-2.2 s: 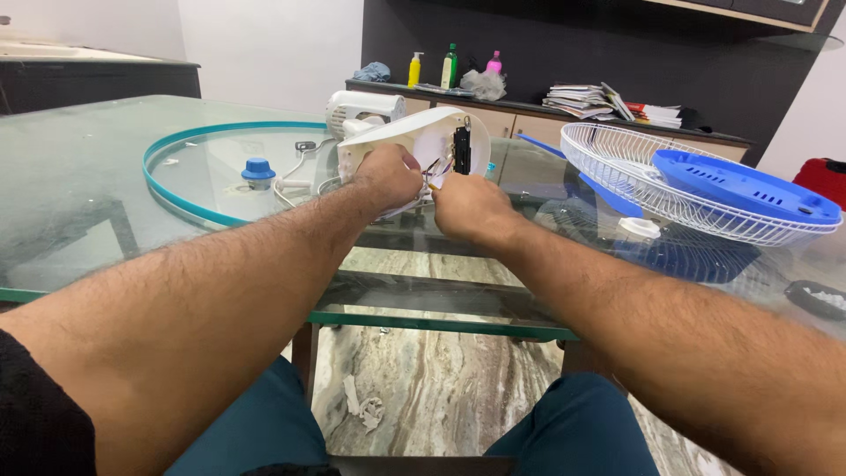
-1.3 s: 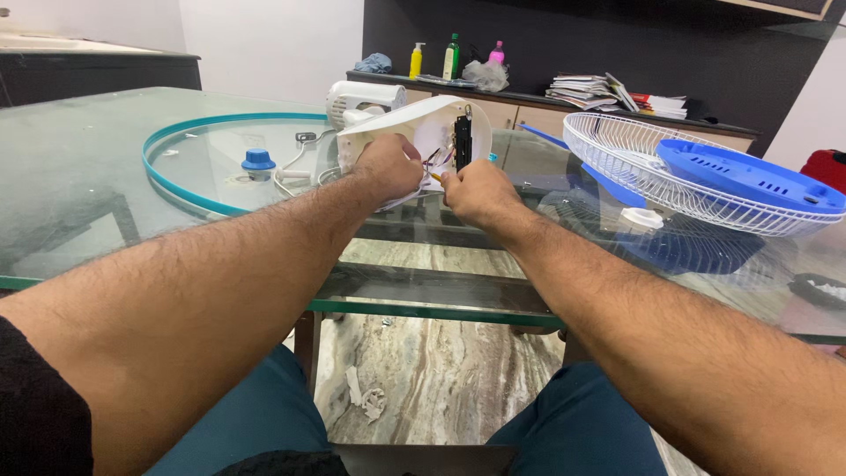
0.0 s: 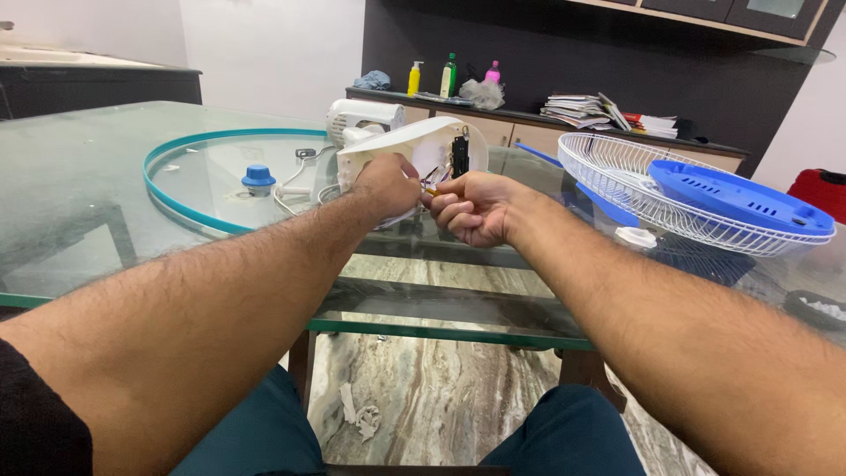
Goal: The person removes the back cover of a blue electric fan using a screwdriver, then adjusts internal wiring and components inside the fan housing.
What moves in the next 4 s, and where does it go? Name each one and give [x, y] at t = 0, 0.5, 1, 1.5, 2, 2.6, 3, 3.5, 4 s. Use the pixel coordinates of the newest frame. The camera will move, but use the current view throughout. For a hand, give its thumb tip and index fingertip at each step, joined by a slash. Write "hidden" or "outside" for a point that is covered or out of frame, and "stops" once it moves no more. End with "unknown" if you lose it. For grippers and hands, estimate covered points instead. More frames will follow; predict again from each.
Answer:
right hand: [440, 187]/[427, 195] [434, 189]/[434, 211] [442, 217]/[442, 217] [427, 193]/[440, 216] [436, 192]/[438, 198] [435, 192]/[432, 203] [435, 188]/[433, 205] [430, 190]/[436, 218] [443, 210]/[447, 204]

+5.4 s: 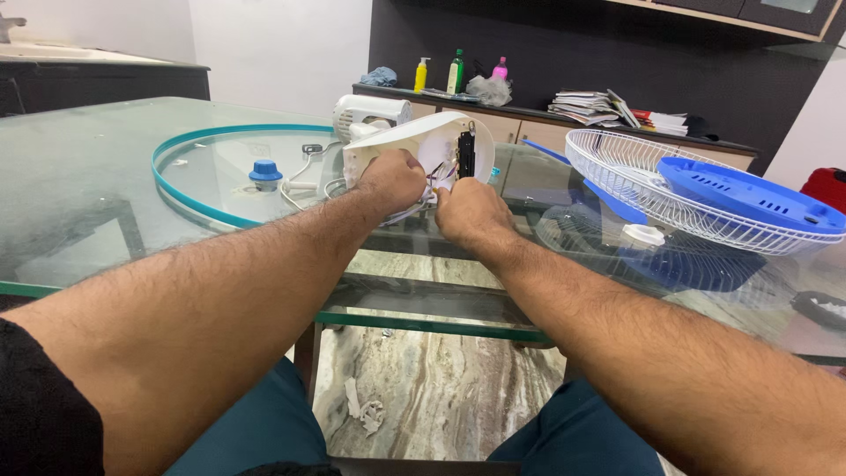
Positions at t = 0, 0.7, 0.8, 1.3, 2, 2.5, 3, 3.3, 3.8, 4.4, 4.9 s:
right hand: [437, 194]/[456, 211] [439, 205]/[455, 195] [443, 206]/[453, 182] [438, 193]/[460, 204] [441, 201]/[456, 207] [437, 197]/[448, 198] [447, 193]/[458, 210] [441, 194]/[450, 208] [436, 198]/[457, 204] [438, 204]/[447, 188] [446, 184]/[463, 202]

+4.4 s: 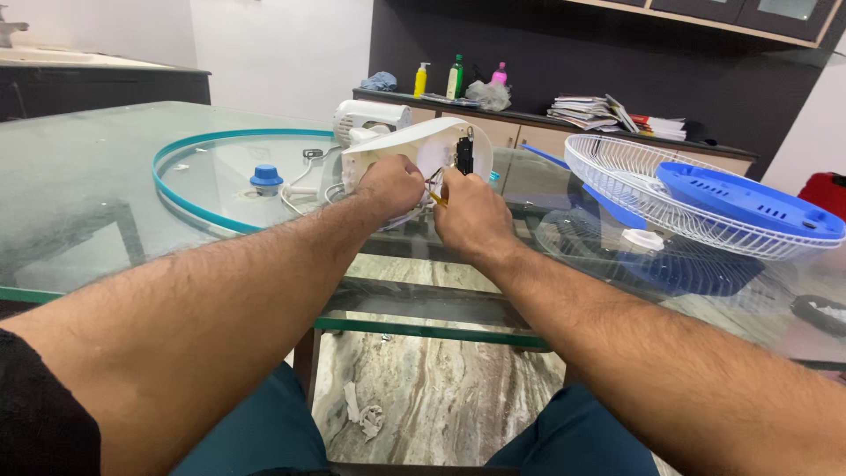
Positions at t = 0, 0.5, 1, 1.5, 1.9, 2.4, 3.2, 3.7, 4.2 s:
right hand: [439, 210]/[447, 193] [446, 189]/[463, 207] [432, 206]/[446, 212] [442, 192]/[444, 217] [447, 195]/[449, 221] [446, 198]/[450, 215] [447, 196]/[451, 211] [453, 196]/[458, 223] [447, 201]/[449, 230]

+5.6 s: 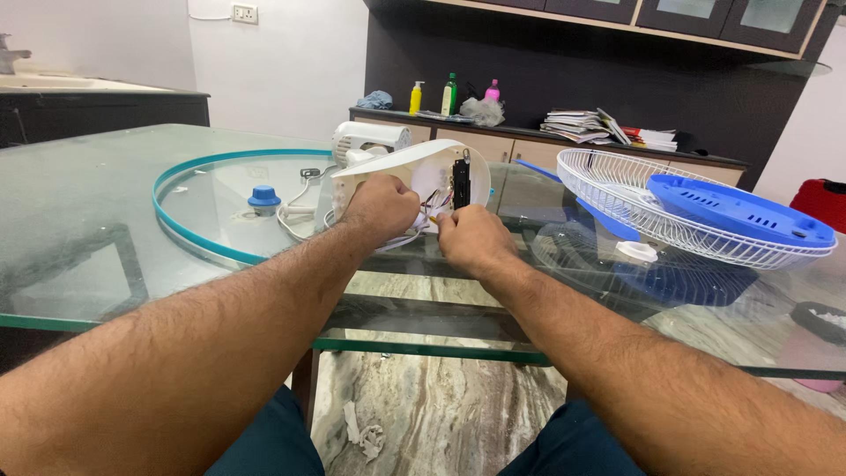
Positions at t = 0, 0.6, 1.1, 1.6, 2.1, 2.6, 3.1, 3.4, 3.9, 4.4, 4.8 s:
right hand: [440, 218]/[447, 240] [437, 222]/[448, 228] [441, 211]/[434, 224] [438, 230]/[444, 233] [445, 214]/[428, 229] [442, 231]/[441, 229] [451, 210]/[433, 235] [433, 213]/[419, 217] [438, 222]/[440, 222] [439, 222]/[440, 239] [438, 215]/[432, 220]

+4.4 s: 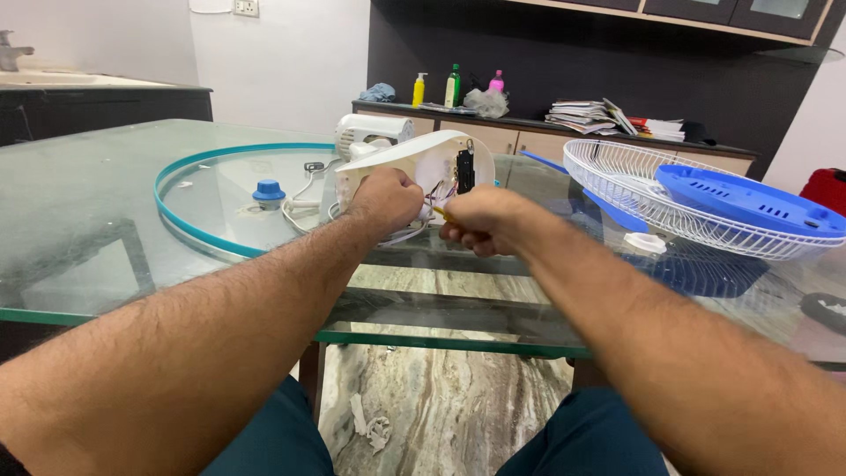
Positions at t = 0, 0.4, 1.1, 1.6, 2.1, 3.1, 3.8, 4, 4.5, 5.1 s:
right hand: [445, 215]/[446, 232] [444, 207]/[438, 213] [430, 205]/[445, 227] [441, 204]/[439, 206] [434, 211]/[450, 230] [441, 204]/[432, 209] [437, 225]/[449, 228] [425, 212]/[437, 234] [437, 208]/[429, 213] [433, 217]/[436, 227]

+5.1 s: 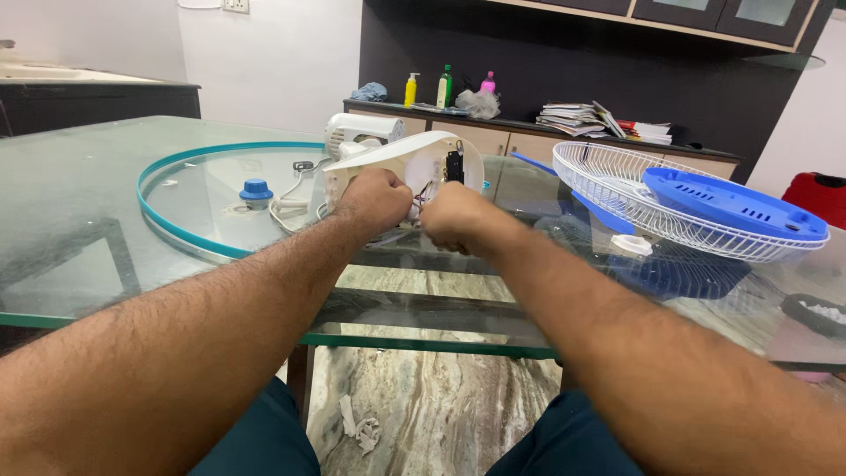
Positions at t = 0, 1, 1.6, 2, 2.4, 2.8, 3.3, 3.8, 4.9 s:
right hand: [423, 217]/[426, 228] [437, 209]/[414, 229] [426, 214]/[427, 224] [423, 225]/[434, 221] [426, 208]/[429, 228] [444, 204]/[426, 229] [431, 209]/[427, 224] [421, 211]/[429, 233] [426, 213]/[439, 214]

